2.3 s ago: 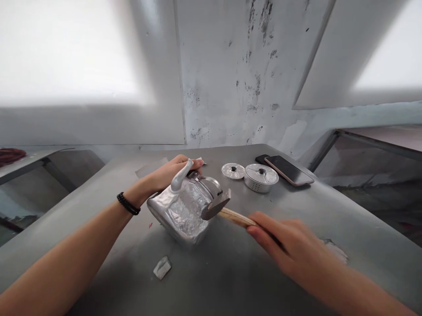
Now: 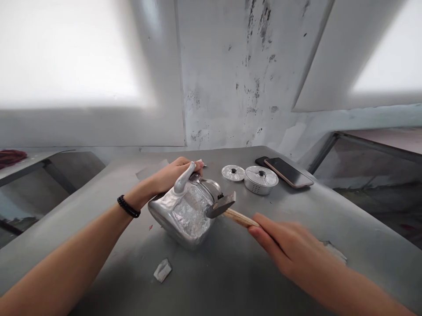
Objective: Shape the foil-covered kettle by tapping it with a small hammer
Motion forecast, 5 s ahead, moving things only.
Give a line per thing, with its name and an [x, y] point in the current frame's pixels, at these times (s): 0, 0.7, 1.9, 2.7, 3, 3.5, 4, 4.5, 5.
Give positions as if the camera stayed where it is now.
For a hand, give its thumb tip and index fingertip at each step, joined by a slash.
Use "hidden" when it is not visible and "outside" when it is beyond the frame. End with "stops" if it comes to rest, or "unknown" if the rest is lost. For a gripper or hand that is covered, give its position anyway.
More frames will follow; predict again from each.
small wooden-handled hammer: [241, 219] [252, 219] [269, 225] [243, 230] [248, 228] [245, 225] [279, 218] [272, 211] [239, 224]
right hand: [255, 227]/[267, 247] [260, 228]/[268, 244] [265, 232]/[264, 236] [257, 237]/[270, 245] [260, 234]/[269, 242] [259, 233]/[268, 242] [272, 233]/[277, 246] [266, 228]/[269, 241] [255, 235]/[266, 247]

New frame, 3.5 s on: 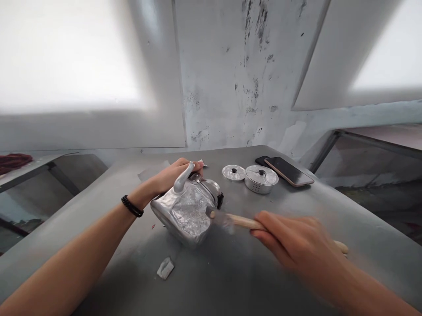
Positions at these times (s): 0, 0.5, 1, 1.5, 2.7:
small wooden-handled hammer: [245, 222] [278, 215] [271, 209] [239, 222] [245, 222]
right hand: [258, 230]/[268, 238] [271, 229]/[276, 243] [265, 224]/[269, 237] [254, 232]/[266, 244] [256, 232]/[269, 244]

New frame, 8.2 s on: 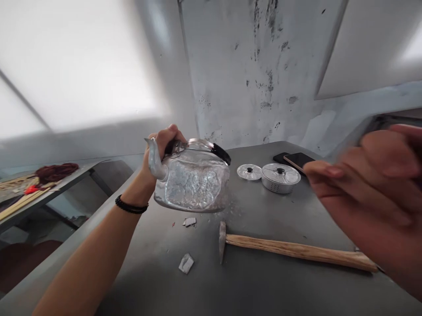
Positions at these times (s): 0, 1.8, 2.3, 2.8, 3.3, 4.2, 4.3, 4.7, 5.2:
foil-covered metal kettle: [193, 179] [185, 167] [203, 201] [207, 203] [206, 205] [203, 202] [204, 202] [205, 198] [221, 188]
small wooden-handled hammer: [287, 248] hidden [278, 183] [270, 188] [257, 201] [253, 211] [259, 202] [260, 185] [279, 168]
left hand: [179, 121]/[182, 150] [169, 124]/[172, 144] [213, 156]/[210, 173] [210, 157]/[210, 174] [212, 157]/[210, 176] [210, 157]/[210, 174] [210, 158]/[209, 173] [208, 157]/[203, 169] [215, 175]/[208, 186]

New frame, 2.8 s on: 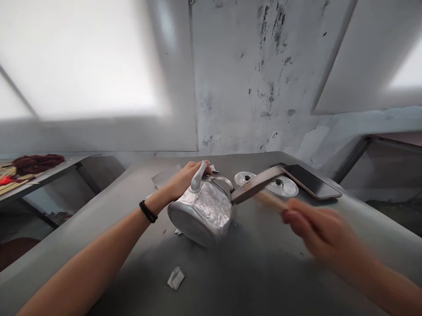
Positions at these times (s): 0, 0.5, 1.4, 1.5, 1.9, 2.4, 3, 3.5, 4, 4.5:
foil-covered metal kettle: [202, 211] [201, 212] [199, 210] [200, 209] [201, 205] [220, 196] [224, 195] [213, 191] stops
small wooden-handled hammer: [270, 200] [256, 212] [252, 222] [258, 213] [260, 196] [281, 180] [272, 185] [260, 199] [265, 194] [269, 195]
left hand: [209, 162]/[208, 180] [211, 162]/[208, 182] [209, 162]/[207, 180] [210, 163]/[207, 179] [207, 161]/[201, 174] [215, 182]/[205, 192] [243, 213]/[237, 206] [237, 215]/[230, 210] [236, 208]/[230, 206] [235, 209]/[230, 204]
right hand: [282, 213]/[288, 228] [268, 221]/[285, 234] [270, 231]/[276, 235] [275, 223]/[277, 228] [275, 209]/[269, 217] [279, 194]/[280, 203] [277, 207]/[271, 206] [272, 220]/[261, 211] [272, 215]/[263, 204] [278, 219]/[263, 198]

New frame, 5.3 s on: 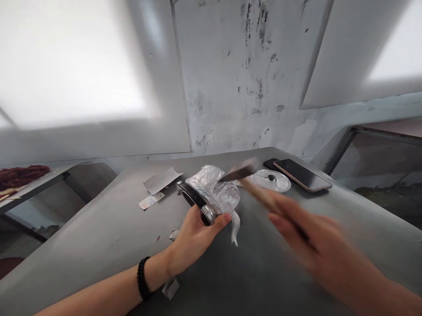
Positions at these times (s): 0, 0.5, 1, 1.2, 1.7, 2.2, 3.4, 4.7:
foil-covered metal kettle: [210, 192] [208, 190] [209, 191] [211, 191] [215, 192] [216, 192] [205, 208] [205, 208]
small wooden-handled hammer: [257, 192] [245, 200] [244, 200] [261, 184] [278, 177] [264, 183] [273, 205] [254, 217]
left hand: [230, 211]/[227, 207] [230, 210]/[225, 210] [225, 204]/[222, 205] [225, 202]/[222, 206] [226, 204]/[222, 206] [227, 204]/[222, 204] [202, 210]/[199, 205] [203, 212]/[200, 212]
right hand: [269, 219]/[253, 193] [266, 217]/[248, 198] [260, 218]/[244, 204] [273, 206]/[258, 196] [278, 200]/[269, 204] [277, 203]/[270, 203] [278, 213]/[297, 234] [263, 225]/[275, 238]

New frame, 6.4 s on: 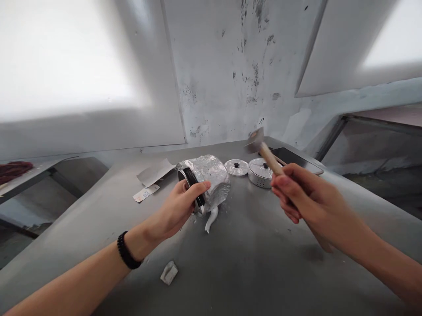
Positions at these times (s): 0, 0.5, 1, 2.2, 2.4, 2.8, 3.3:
foil-covered metal kettle: [207, 182] [212, 182] [212, 183] [215, 181] stops
small wooden-handled hammer: [271, 161] [266, 177] [254, 186] [269, 197] [270, 198] [266, 193] [257, 210]
right hand: [276, 179]/[277, 194] [269, 192]/[268, 196] [269, 195]/[262, 191] [275, 198]/[272, 198] [277, 197]/[273, 197] [274, 196]/[272, 196] [269, 206]/[271, 202]

